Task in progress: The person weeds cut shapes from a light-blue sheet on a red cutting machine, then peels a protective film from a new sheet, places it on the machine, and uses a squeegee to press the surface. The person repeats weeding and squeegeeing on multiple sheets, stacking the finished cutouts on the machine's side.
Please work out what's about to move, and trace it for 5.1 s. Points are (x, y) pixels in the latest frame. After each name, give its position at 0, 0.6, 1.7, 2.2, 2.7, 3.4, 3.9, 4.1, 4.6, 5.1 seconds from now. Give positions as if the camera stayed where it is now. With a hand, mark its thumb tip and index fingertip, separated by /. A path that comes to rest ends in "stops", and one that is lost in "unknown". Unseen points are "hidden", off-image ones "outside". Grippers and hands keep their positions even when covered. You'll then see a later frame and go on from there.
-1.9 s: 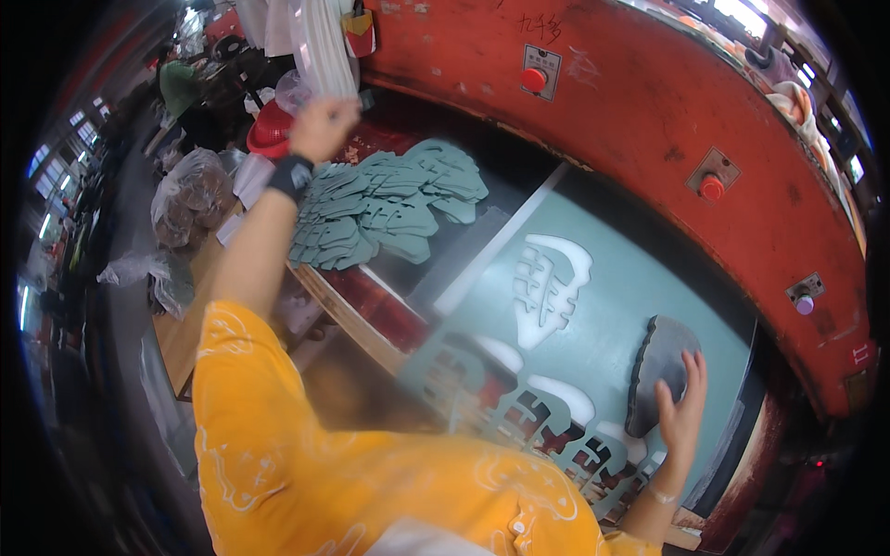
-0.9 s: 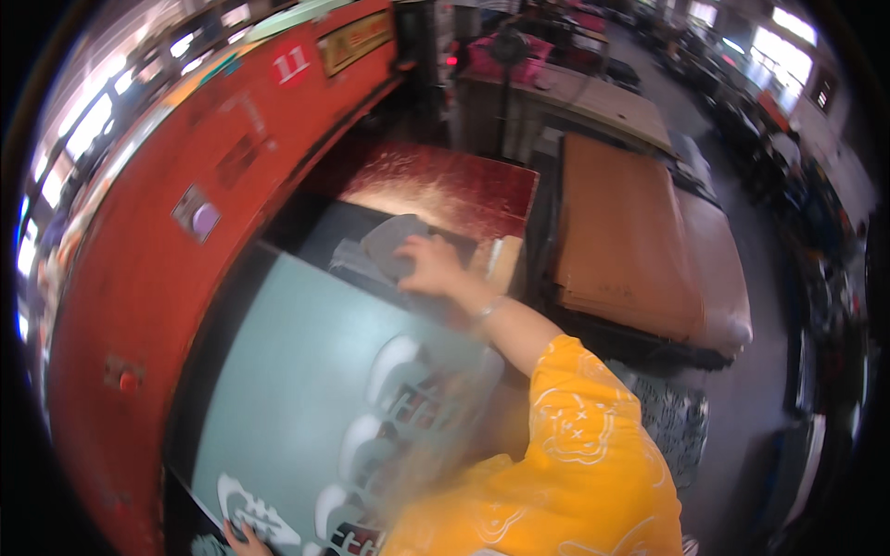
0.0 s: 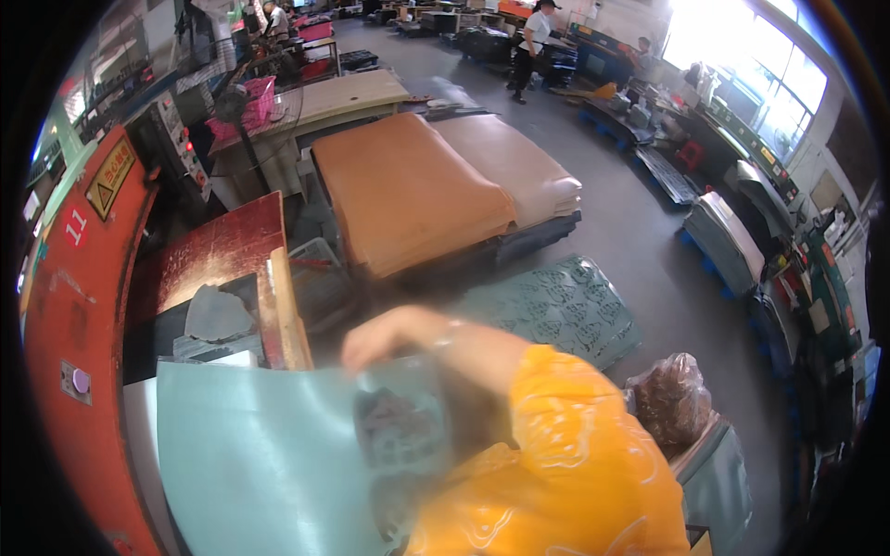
large light-blue sheet with cut-out holes: (292, 459) (306, 304) (430, 124) (400, 168) (401, 159) (417, 167) (417, 167) (417, 167) hidden hidden
left hand: (209, 534)/(202, 529) (187, 392)/(180, 389) (338, 85)/(340, 90) (365, 235)/(354, 233) (338, 226)/(340, 237) (352, 261)/(341, 263) (531, 268)/(538, 254) (566, 329)/(581, 329) (662, 395)/(661, 400) outside
right hand: (342, 384)/(360, 382) (470, 255)/(459, 248) (527, 98)/(527, 102) (489, 177)/(497, 174) (488, 185)/(494, 187) (534, 207)/(539, 211) (549, 484)/(545, 489) (525, 507)/(518, 509) outside outside

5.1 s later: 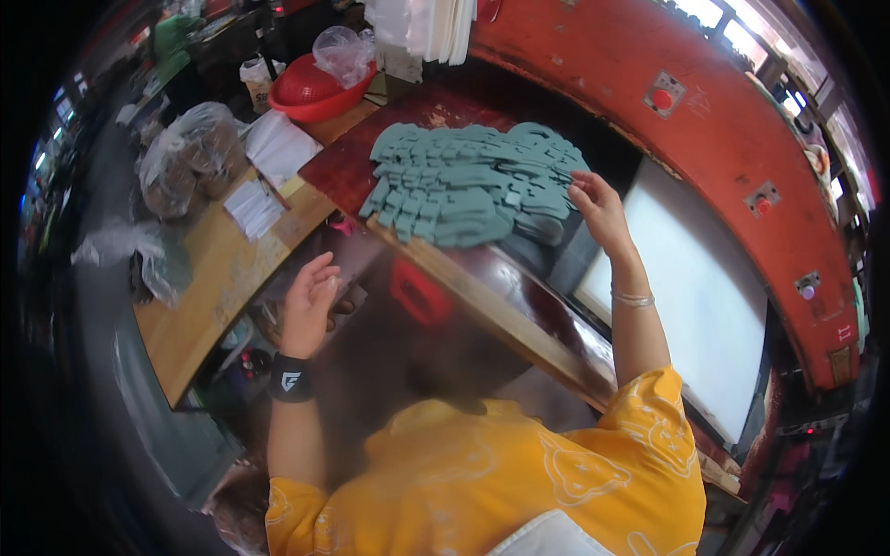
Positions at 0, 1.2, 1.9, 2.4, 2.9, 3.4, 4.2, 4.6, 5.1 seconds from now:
stack of light-blue cutouts: (434, 188) (422, 157) (405, 119) (431, 191) (395, 186) (423, 217) (424, 224) (424, 222) (390, 128)
left hand: (329, 282)/(329, 257) (408, 121)/(411, 109) (377, 107)/(402, 105) (409, 181)/(419, 148) (354, 164)/(392, 136) (416, 184)/(434, 175) (408, 190)/(441, 178) (392, 190)/(443, 180) (349, 134)/(387, 79)
right hand: (569, 187)/(571, 175) (467, 152)/(488, 146) (420, 105)/(440, 93) (463, 179)/(491, 196) (410, 182)/(434, 153) (458, 227)/(502, 217) (450, 253)/(496, 227) (431, 253)/(481, 211) (407, 168)/(438, 105)

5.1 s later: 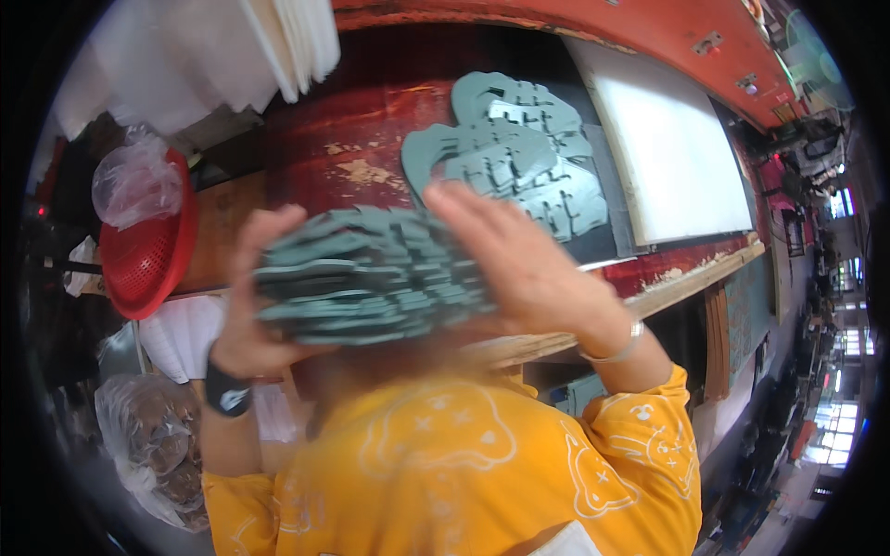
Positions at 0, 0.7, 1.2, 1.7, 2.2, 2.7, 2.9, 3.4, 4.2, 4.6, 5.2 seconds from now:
stack of light-blue cutouts: (373, 275) (381, 280) (387, 265) (378, 230) (377, 272) (371, 272) (373, 278) (370, 285) stops
green air blow gun: hidden hidden hidden hidden outside (213, 186) (238, 207) (456, 192) (504, 237) (552, 230) (545, 268)
left hand: (348, 347)/(291, 222) (351, 388)/(344, 301) (394, 278)/(376, 206) (408, 245)/(391, 193) (369, 210)/(362, 178) (350, 191)/(359, 172) (367, 224)/(357, 175) (365, 254)/(373, 182) (362, 261)/(384, 196) (373, 285)/(398, 209) (385, 321)/(413, 242)
right hand: (462, 306)/(434, 201) (437, 363)/(413, 280) outside outside (528, 20)/outside (229, 137)/(236, 49) (229, 179)/(221, 85) (387, 120)/(420, 19) (469, 160)/(467, 39) (490, 173)/(517, 54) (544, 293)/(537, 106)

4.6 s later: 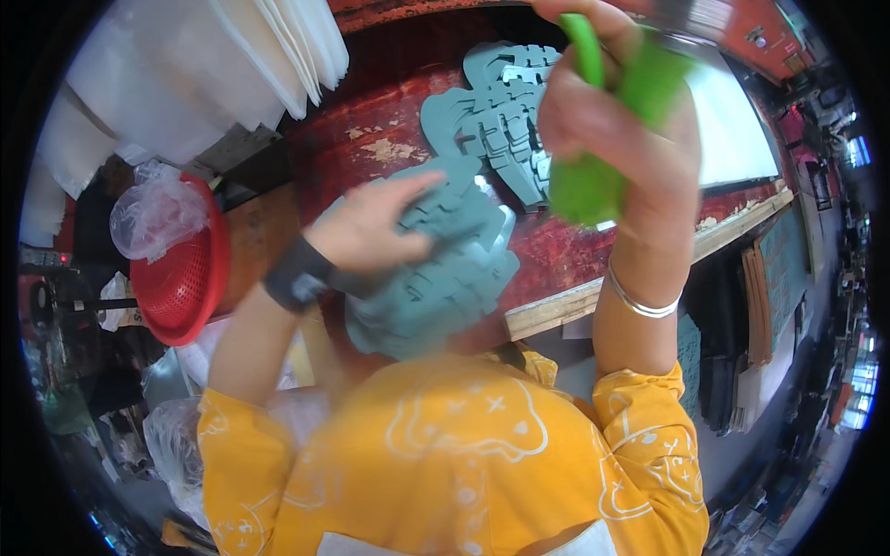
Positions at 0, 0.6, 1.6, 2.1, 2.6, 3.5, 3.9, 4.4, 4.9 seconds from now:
stack of light-blue cutouts: (424, 257) (421, 258) (430, 263) (429, 266) (418, 267) (411, 255) (400, 281) (459, 310) (437, 288)
green air blow gun: (619, 128) (618, 161) (700, 279) (609, 245) (617, 312) (503, 95) (421, 126) stops
left hand: (432, 249)/(445, 176) (444, 288)/(464, 207) (446, 274)/(458, 201) (433, 265)/(461, 202) (427, 265)/(452, 201) (363, 218)/(353, 179) (386, 272)/(381, 226) (427, 285)/(419, 236) (387, 299)/(352, 269)
right hand: (558, 89)/(552, 4) (624, 179)/(578, 44) (707, 252)/(683, 107) (556, 292)/(565, 179) (558, 360)/(532, 236) (434, 129)/(448, 51) (438, 274)/(429, 209) (495, 291)/(491, 258) (495, 297)/(509, 253)

